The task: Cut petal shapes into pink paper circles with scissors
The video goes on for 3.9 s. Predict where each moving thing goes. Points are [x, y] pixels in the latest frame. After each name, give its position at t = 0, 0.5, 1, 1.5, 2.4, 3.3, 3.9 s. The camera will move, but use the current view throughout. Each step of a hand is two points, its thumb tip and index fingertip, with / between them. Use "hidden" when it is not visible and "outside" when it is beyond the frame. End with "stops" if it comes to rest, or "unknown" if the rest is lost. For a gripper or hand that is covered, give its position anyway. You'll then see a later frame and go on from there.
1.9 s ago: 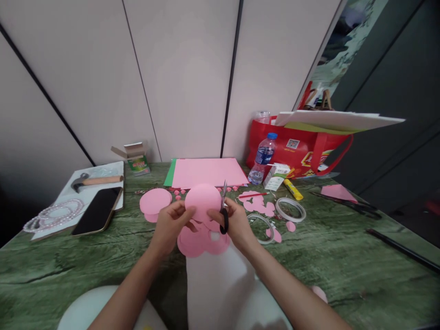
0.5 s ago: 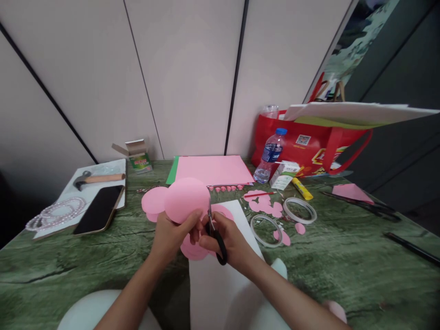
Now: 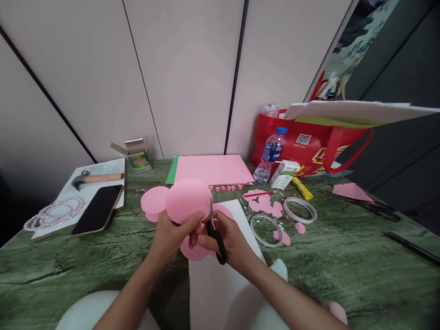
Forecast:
right hand: [197, 245]/[207, 227] [199, 243]/[207, 228] [199, 240]/[208, 229] [199, 242]/[208, 226] [202, 235]/[209, 227] [199, 242]/[208, 223] [200, 239]/[209, 225]

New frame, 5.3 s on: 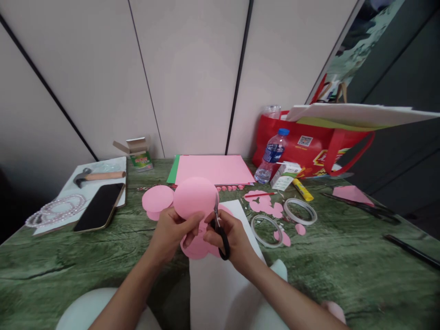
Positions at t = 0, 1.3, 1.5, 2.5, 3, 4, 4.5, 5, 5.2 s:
right hand: [202, 237]/[209, 225] [200, 243]/[209, 224] [199, 242]/[208, 224] [198, 241]/[206, 231] [199, 241]/[209, 218] [203, 235]/[212, 217] [197, 244]/[207, 218] [197, 243]/[208, 212] [198, 243]/[209, 213]

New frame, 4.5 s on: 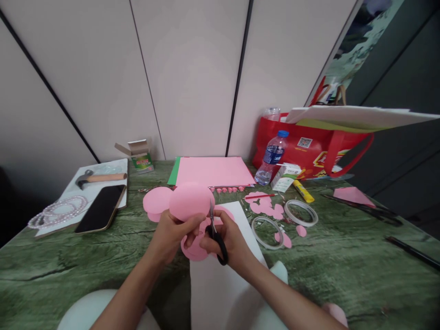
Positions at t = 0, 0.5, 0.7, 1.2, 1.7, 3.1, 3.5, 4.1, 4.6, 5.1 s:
left hand: [204, 217]/[198, 231] [206, 220]/[198, 236] [205, 220]/[198, 235] [204, 218]/[195, 235] [201, 214]/[196, 230] [203, 217]/[195, 234] [201, 214]/[193, 231] [204, 220]/[196, 234] [203, 218]/[193, 231] [197, 212]/[192, 224]
right hand: [197, 245]/[207, 219] [198, 244]/[209, 214] [199, 244]/[209, 214] [201, 242]/[211, 214] [201, 237]/[209, 214] [200, 241]/[209, 214] [202, 238]/[209, 215] [200, 241]/[209, 213] [200, 241]/[210, 213] [201, 236]/[210, 213]

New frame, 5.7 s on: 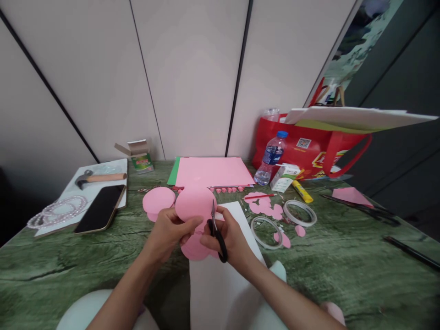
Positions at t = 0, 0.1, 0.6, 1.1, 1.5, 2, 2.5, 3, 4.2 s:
left hand: [202, 219]/[193, 232] [202, 219]/[192, 232] [200, 218]/[191, 229] [199, 212]/[196, 220] [202, 217]/[191, 232] [203, 219]/[196, 229] [202, 217]/[193, 228] [199, 215]/[190, 226] [203, 219]/[197, 232]

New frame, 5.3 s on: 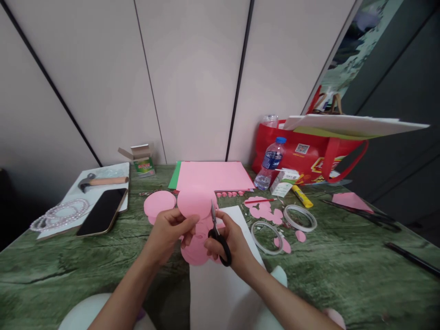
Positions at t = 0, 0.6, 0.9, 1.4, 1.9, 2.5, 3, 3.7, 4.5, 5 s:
pink paper circle: [196, 203] [195, 205] [194, 204] [195, 205] [196, 201] [197, 205] [197, 202] [186, 202] [192, 206] [191, 206]
left hand: [199, 219]/[194, 229] [199, 218]/[194, 231] [198, 216]/[192, 228] [200, 218]/[194, 232] [197, 213]/[195, 224] [199, 216]/[190, 232] [196, 214]/[191, 226] [191, 212]/[188, 226] [199, 217]/[195, 230] [199, 216]/[196, 229]
right hand: [201, 242]/[210, 218] [201, 244]/[209, 218] [201, 244]/[209, 218] [201, 245]/[209, 218] [199, 247]/[208, 219] [199, 249]/[209, 217] [199, 246]/[209, 218] [199, 252]/[208, 229] stops

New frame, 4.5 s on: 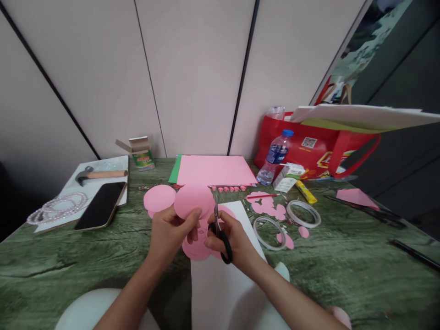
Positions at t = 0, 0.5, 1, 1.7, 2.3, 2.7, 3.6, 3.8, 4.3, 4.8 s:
pink paper circle: [193, 202] [192, 201] [193, 202] [184, 197] [197, 204] [198, 205] [197, 205] [196, 205] [195, 202] [197, 207]
left hand: [200, 213]/[197, 227] [200, 212]/[197, 225] [200, 213]/[197, 227] [194, 205]/[196, 212] [204, 214]/[202, 228] [205, 215]/[199, 233] [204, 214]/[196, 232] [204, 214]/[195, 231] [202, 211]/[198, 229] [206, 216]/[195, 231]
right hand: [203, 245]/[212, 226] [201, 247]/[211, 226] [202, 246]/[211, 228] [197, 260]/[204, 233] [202, 250]/[211, 224] [200, 248]/[212, 225] [199, 248]/[211, 224] [198, 249]/[211, 224] [197, 245]/[210, 225] [196, 249]/[209, 222]

